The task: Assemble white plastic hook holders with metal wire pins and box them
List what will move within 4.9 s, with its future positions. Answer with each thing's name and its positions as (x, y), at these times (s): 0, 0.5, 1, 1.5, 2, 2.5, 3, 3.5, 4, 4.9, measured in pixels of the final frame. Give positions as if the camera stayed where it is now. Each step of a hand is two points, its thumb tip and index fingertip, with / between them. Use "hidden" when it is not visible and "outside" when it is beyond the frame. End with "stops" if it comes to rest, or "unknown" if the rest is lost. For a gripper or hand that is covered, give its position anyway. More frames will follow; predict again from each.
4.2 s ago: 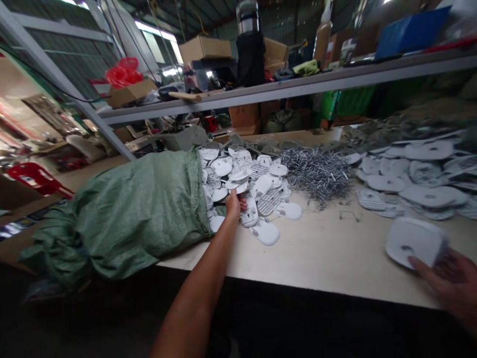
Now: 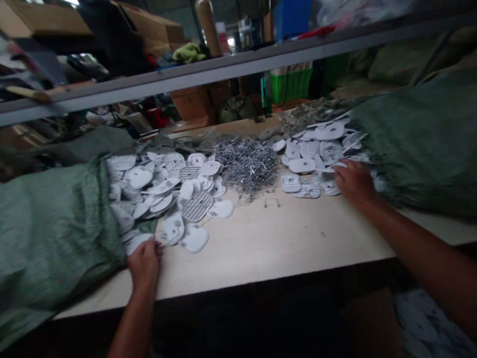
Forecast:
white plastic holder top plate: (340, 166) (286, 229) (278, 236) (285, 234) (256, 238) (261, 225) (260, 234) (268, 234) (257, 244) (252, 257)
ribbed white plastic holder base plate: (195, 239) (195, 239) (196, 241) (220, 255) (236, 242) (248, 242) (227, 249) (202, 251) (223, 253) (232, 260)
left hand: (156, 239)/(161, 245) (158, 239)/(163, 246) (185, 243)/(182, 244) (208, 252)/(209, 241) (226, 244)/(228, 231) (238, 244)/(237, 243) (220, 241)/(225, 240) (183, 238)/(204, 230) (211, 233)/(227, 226) (226, 247)/(234, 232)
right hand: (336, 172)/(330, 169) (289, 231)/(281, 223) (275, 249)/(272, 229) (290, 248)/(276, 219) (253, 236)/(250, 235) (249, 238)/(257, 219) (251, 246)/(262, 216) (265, 248)/(267, 218) (253, 253)/(252, 227) (242, 286)/(247, 241)

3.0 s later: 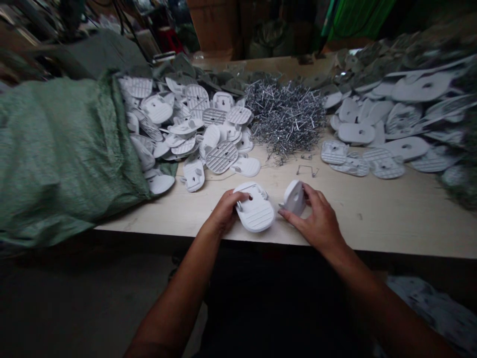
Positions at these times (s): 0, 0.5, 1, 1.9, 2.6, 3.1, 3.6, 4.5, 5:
white plastic holder top plate: (293, 200) (296, 202) (291, 209) (288, 222) (292, 232) (291, 228) (299, 228) (306, 226) (314, 221)
ribbed white plastic holder base plate: (253, 207) (228, 203) (251, 210) (263, 219) (268, 228) (269, 227) (277, 225) (285, 223) (296, 219)
left hand: (248, 197)/(251, 198) (210, 186)/(231, 183) (244, 188)/(257, 184) (262, 206)/(269, 191) (260, 209)/(277, 206) (266, 212)/(276, 206) (272, 206)/(285, 199) (282, 201)/(292, 198) (296, 203)/(303, 199)
right hand: (281, 209)/(298, 182) (290, 214)/(299, 184) (289, 218)/(285, 191) (275, 247)/(283, 205) (276, 257)/(285, 210) (275, 258)/(281, 211) (283, 257)/(287, 211) (296, 253)/(295, 214) (300, 248)/(301, 211)

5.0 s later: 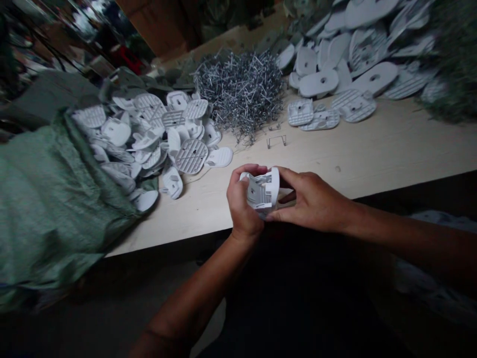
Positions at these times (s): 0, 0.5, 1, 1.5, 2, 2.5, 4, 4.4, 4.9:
white plastic holder top plate: (272, 189) (277, 173) (236, 181) (243, 177) (246, 173) stops
ribbed white plastic holder base plate: (256, 193) (261, 181) (242, 192) (250, 190) stops
bent metal wire pin: (276, 141) (276, 141) (274, 140) (279, 150) (278, 151) (292, 195) (255, 204) stops
left hand: (244, 178)/(254, 171) (261, 171)/(259, 159) (236, 195)/(227, 176) (249, 190)/(238, 174) (246, 197)/(227, 181) (270, 224)/(263, 199) (247, 202)/(250, 206) (245, 200)/(244, 204) (243, 198)/(235, 173)
right hand: (266, 219)/(259, 184) (279, 193)/(265, 160) (282, 143)/(278, 136) (286, 145)/(282, 146) (287, 148)/(283, 147) (282, 181)/(286, 180) (256, 197)/(258, 197) (256, 194)/(258, 196) (257, 191)/(262, 190)

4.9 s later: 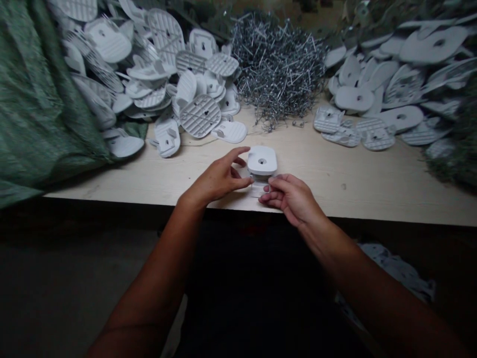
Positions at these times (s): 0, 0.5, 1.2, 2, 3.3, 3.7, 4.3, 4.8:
white plastic holder top plate: (262, 160) (271, 173) (273, 174) (287, 173) hidden hidden hidden hidden
ribbed white plastic holder base plate: (262, 176) (269, 190) (271, 191) (283, 179) hidden hidden hidden hidden
bent metal wire pin: (259, 190) (267, 196) hidden hidden hidden hidden hidden hidden
white plastic holder top plate: (342, 136) (342, 136) (342, 136) (342, 136) (342, 136) (342, 136) (341, 136) (364, 148)
ribbed white plastic plate: (328, 119) (328, 119) (328, 119) (328, 119) (328, 119) (328, 119) (328, 119) (360, 128)
left hand: (252, 183)/(250, 154) (259, 193)/(269, 175) (260, 185)/(268, 175) (258, 181)/(255, 160) (239, 169)/(233, 161) (238, 167)/(232, 162) (241, 170)/(235, 166) (243, 169)/(237, 168)
right hand: (269, 181)/(274, 181) (281, 193)/(288, 186) (286, 184)/(282, 173) (291, 188)/(288, 179) outside unknown

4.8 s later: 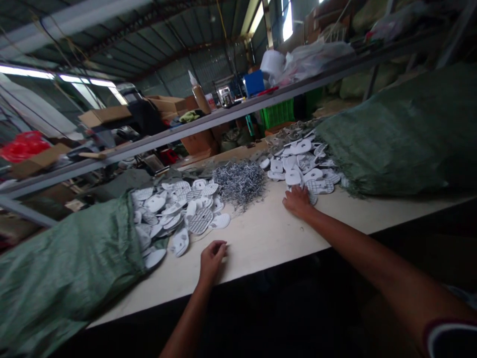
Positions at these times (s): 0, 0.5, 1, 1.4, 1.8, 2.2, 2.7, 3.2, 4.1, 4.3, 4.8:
ribbed white plastic holder base plate: (154, 259) (154, 259) (154, 259) (154, 259) (154, 259) (154, 259) (154, 259) (154, 259) (156, 258) (134, 258) (163, 249)
thin green sack thread: hidden hidden (194, 233) (194, 233) (194, 233) (198, 237) (188, 272) (124, 351) hidden hidden hidden
left hand: (228, 244)/(227, 244) (225, 243)/(225, 244) (195, 246)/(197, 244) (172, 250)/(175, 247) (193, 236)/(197, 238) (204, 247)/(204, 243) (190, 288)/(191, 286) outside (152, 254)/(160, 254) (131, 259)/(138, 257) (159, 258)/(158, 261)
right hand: (286, 198)/(286, 195) (268, 207)/(266, 201) (267, 212)/(267, 206) (266, 213)/(267, 207) stops

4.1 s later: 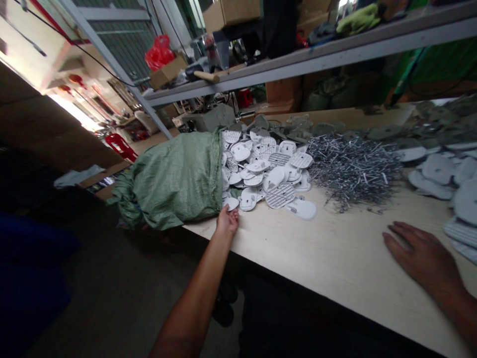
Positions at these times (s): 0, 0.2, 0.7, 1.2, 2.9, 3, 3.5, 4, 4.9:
ribbed white plastic holder base plate: (231, 204) (216, 194) (241, 202) (206, 201) (275, 226) (272, 229) (290, 245) (272, 240) (295, 250)
white plastic holder top plate: (466, 249) (466, 249) (466, 249) (466, 249) (466, 249) (466, 249) outside (453, 264) (401, 260)
left hand: (229, 199)/(235, 202) (215, 195)/(220, 197) (237, 209)/(237, 213) (198, 202)/(201, 208) (277, 241)/(274, 227) (274, 245)/(271, 228) (281, 255)/(290, 235) (264, 221)/(283, 215) (292, 235)/(304, 227)

